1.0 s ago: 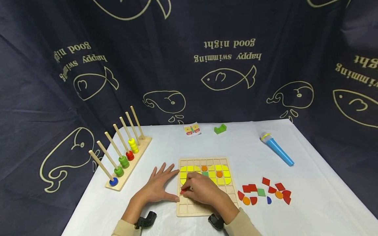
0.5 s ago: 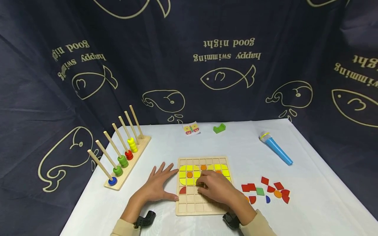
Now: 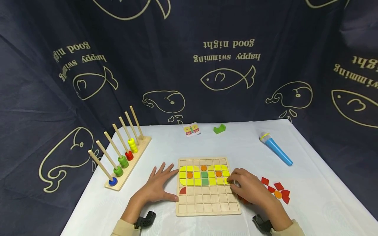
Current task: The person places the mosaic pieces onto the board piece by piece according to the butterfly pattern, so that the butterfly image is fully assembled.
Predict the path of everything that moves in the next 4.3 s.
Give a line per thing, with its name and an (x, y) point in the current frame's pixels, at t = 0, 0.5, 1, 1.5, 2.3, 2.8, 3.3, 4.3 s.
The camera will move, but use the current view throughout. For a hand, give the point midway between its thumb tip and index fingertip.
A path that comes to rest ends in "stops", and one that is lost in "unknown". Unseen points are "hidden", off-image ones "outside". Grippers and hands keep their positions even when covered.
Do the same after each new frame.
red square tile: (246, 188) (246, 188) (246, 188) (233, 184) (197, 188) (190, 190) stops
right hand: (229, 185) (246, 190) (245, 191) (233, 187) (198, 190) (191, 193) (205, 189) (253, 192)

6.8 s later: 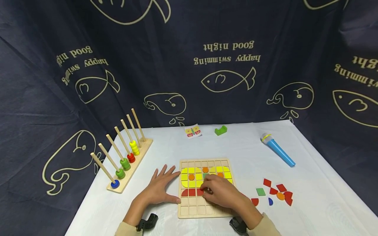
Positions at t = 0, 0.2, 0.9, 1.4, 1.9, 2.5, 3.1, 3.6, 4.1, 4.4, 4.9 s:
green square tile: (260, 192) (260, 192) (262, 192) (263, 193) (255, 189) (234, 188) (216, 190) (208, 192) stops
right hand: (202, 195) (207, 194) (247, 191) (260, 196) (254, 191) (233, 192) (216, 193) (208, 195) (221, 193) (240, 188) (266, 184)

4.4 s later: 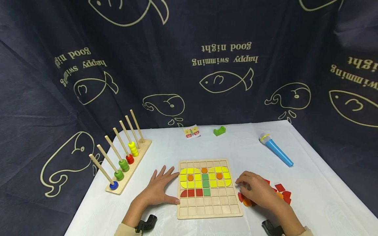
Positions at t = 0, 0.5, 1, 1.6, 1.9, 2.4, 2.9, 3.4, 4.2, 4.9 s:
red square tile: (268, 182) (266, 182) (264, 183) (248, 183) (235, 184) (219, 190) (214, 192) stops
right hand: (239, 188) (264, 184) (266, 187) (250, 185) (237, 187) (222, 193) (216, 194) (235, 188) (281, 190) (281, 189)

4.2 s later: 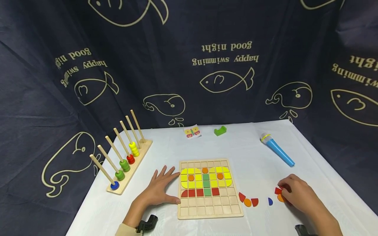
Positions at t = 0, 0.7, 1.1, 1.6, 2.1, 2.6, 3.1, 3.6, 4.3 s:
red square tile: (282, 187) (281, 185) (264, 183) (243, 185) (225, 190) stops
right hand: (282, 190) (282, 189) (264, 185) (242, 189) (226, 192) (226, 192) (241, 197) (244, 197) (247, 197)

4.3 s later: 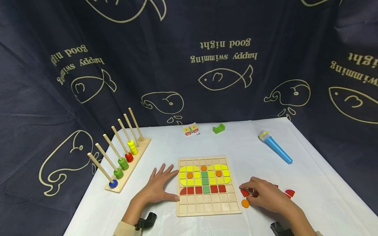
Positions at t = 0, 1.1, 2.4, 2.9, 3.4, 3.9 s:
red quarter-circle tile: (245, 192) (229, 187) stops
red quarter-circle tile: hidden hidden (252, 197) (251, 198) (245, 193) (221, 193)
right hand: (245, 195) (228, 190) (250, 201) (253, 202) (247, 197) (223, 196)

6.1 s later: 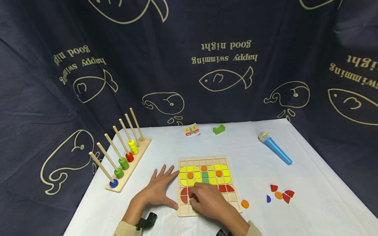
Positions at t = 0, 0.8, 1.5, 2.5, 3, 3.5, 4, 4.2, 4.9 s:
orange round tile: (245, 204) (245, 201) (245, 199) (205, 195) (194, 197) stops
right hand: (192, 201) (236, 201) (243, 203) (203, 199) (192, 201) (189, 202) (198, 200) (206, 198) (256, 190)

